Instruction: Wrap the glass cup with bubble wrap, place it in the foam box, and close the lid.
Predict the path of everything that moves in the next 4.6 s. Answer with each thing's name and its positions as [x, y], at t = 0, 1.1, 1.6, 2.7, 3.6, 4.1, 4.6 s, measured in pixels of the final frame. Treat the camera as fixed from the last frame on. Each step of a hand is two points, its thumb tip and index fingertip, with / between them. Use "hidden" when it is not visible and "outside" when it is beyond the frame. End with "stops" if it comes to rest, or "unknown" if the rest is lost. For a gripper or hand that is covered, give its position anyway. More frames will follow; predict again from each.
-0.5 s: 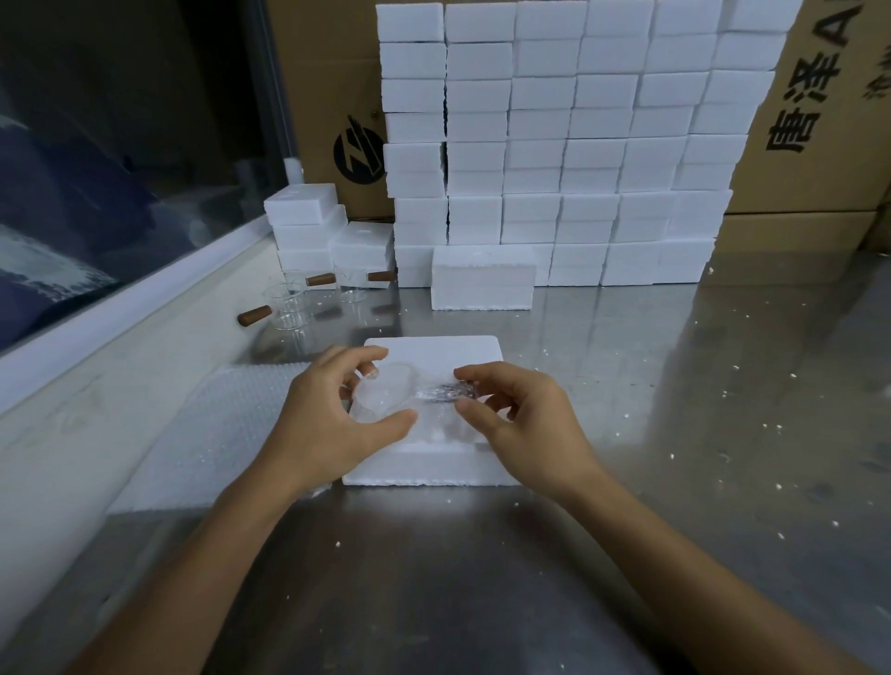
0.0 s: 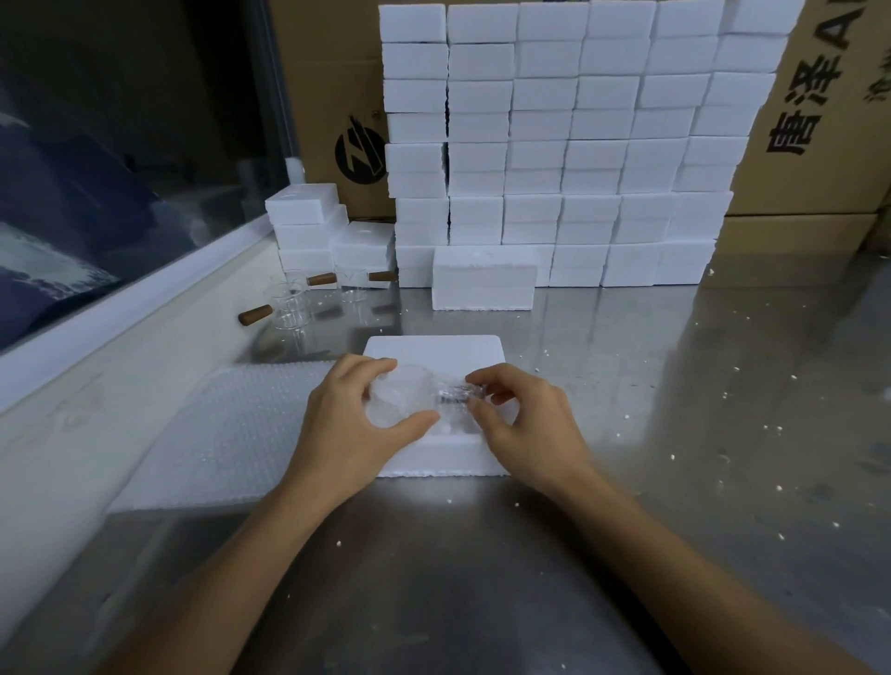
bubble-wrapped glass cup: [418, 397] [436, 416] hidden hidden hidden hidden hidden
white foam box base: [439, 440] [439, 440] [439, 440] [444, 456] [432, 425] [478, 284] [471, 250]
white foam box lid: [436, 358] [457, 349] [450, 388] [447, 391] [427, 374] [484, 250] [478, 223]
left hand: [434, 415]/[398, 361] [358, 332]/[365, 340] [405, 383]/[372, 386] [390, 453]/[388, 363] [393, 430]/[366, 351] [416, 409]/[396, 362] [427, 430]/[420, 408]
right hand: [475, 398]/[467, 380] [566, 330]/[548, 327] [513, 363]/[519, 360] [485, 443]/[504, 356] [458, 449]/[448, 341] [506, 312]/[510, 230] [480, 278]/[493, 214]

